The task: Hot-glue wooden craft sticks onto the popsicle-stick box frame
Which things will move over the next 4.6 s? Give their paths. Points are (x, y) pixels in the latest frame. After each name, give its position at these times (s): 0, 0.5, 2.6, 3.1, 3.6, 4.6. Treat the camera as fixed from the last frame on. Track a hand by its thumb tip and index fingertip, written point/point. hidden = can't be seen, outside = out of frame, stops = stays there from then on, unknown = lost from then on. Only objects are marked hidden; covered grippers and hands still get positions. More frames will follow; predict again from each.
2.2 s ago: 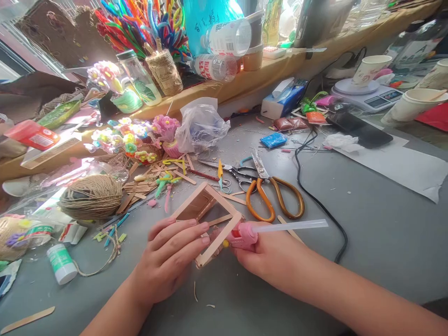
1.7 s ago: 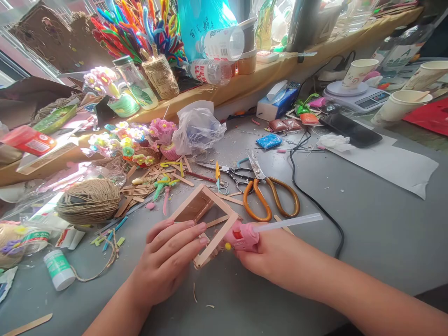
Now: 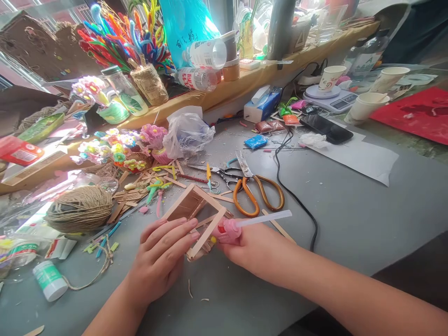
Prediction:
popsicle-stick box frame: (195, 220) (197, 221) (187, 200) (187, 202) (188, 202) (183, 208)
pink hot glue gun: (227, 232) (238, 239) (316, 167) (308, 174) (300, 182) (294, 186)
left hand: (180, 246)/(198, 237) (180, 246)/(199, 237) (170, 209)/(172, 205) (169, 211)/(170, 208) (169, 210)/(173, 207) (186, 230)/(189, 216)
right hand: (221, 246)/(213, 247) (238, 256)/(221, 256) (310, 174)/(310, 173) unknown

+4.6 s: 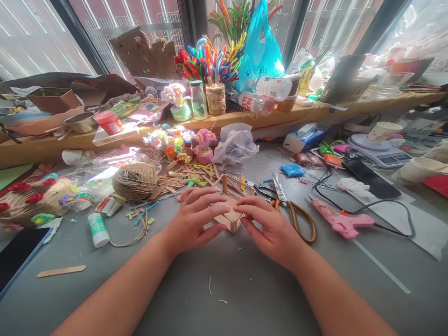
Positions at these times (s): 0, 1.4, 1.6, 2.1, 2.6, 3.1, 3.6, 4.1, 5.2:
popsicle-stick box frame: (228, 205) (236, 199) (230, 197) (222, 203) (224, 208) (224, 208) (223, 210) (223, 211) (226, 219)
left hand: (223, 225)/(231, 214) (232, 238)/(220, 193) (229, 229)/(217, 193) (212, 216)/(208, 188) (215, 229)/(211, 196) (216, 232)/(212, 196) (220, 233)/(209, 184) (171, 182)/(178, 192) (209, 249)/(204, 188)
right hand: (243, 219)/(230, 213) (257, 199)/(255, 196) (253, 200)/(252, 199) (243, 208)/(239, 206) (233, 220)/(236, 215) (238, 222)/(238, 196) (242, 218)/(244, 195) (269, 200)/(268, 189) (249, 209)/(251, 206)

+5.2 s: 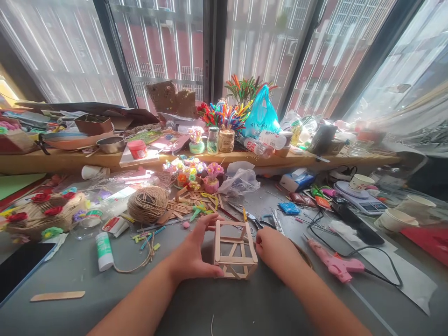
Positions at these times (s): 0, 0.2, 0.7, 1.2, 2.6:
left hand: (222, 278)/(217, 215) (219, 282)/(218, 217) (220, 223)/(224, 217) (230, 218)/(226, 227) unknown
right hand: (253, 242)/(255, 239) (260, 237)/(257, 242) (240, 239)/(235, 240) (237, 235)/(234, 236) (247, 262)/(239, 261)

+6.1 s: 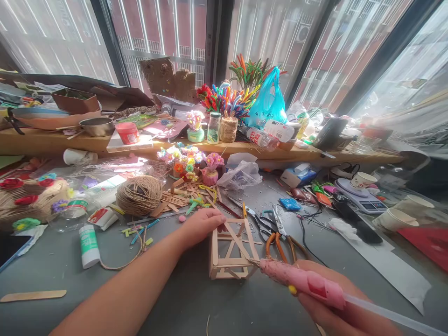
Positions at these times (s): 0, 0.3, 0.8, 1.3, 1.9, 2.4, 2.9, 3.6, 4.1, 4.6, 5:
pink hot glue gun: (305, 283) (303, 284) (303, 286) (301, 285) (300, 252) (284, 253) (271, 247) (268, 243) (272, 257) (277, 276) (274, 271)
right hand: (295, 294)/(268, 268) (292, 298)/(265, 269) (296, 299)/(265, 271) (290, 295)/(264, 268) (278, 261)/(267, 239) (272, 251)/(261, 244) (262, 248)/(253, 247) (255, 249)/(249, 244) unknown

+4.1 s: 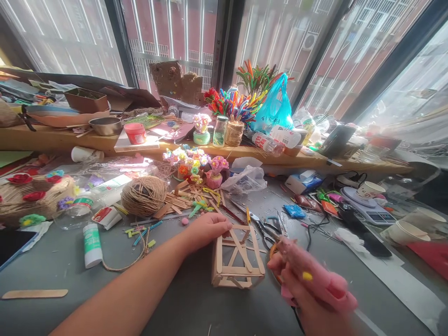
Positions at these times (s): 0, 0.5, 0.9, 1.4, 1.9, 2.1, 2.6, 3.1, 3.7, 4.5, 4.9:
popsicle-stick box frame: (237, 257) (237, 257) (235, 257) (236, 258) (237, 256) (238, 256) (237, 251) (234, 275) (229, 277) stops
pink hot glue gun: (282, 268) (289, 288) (288, 282) (288, 281) (298, 251) (281, 235) (277, 227) (284, 231) (295, 246) (290, 254) (290, 254)
left hand: (232, 226)/(227, 237) (233, 227)/(227, 237) (234, 229)/(229, 238) (233, 228)/(229, 238) (231, 220)/(230, 234) (227, 215)/(226, 216) (228, 246)/(226, 235) (230, 240)/(235, 236) (239, 259)/(236, 267) (235, 256)/(235, 265) (235, 255)/(236, 266)

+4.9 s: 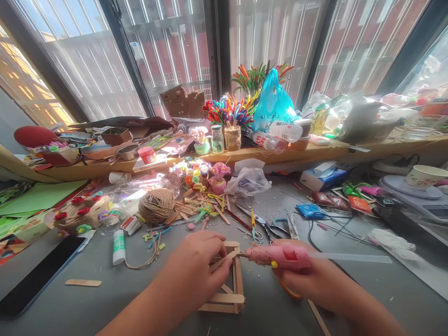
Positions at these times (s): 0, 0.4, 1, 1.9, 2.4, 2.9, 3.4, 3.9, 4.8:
pink hot glue gun: (281, 258) (282, 258) (279, 252) (275, 244) (269, 243) (269, 244) (269, 244) (270, 246) (281, 238)
left hand: (224, 257)/(224, 268) (225, 258)/(223, 269) (227, 258)/(228, 270) (226, 266)/(228, 263) (222, 262)/(232, 270) (224, 263)/(231, 273) (226, 265)/(239, 272) (228, 264)/(240, 273) (207, 322)/(203, 235)

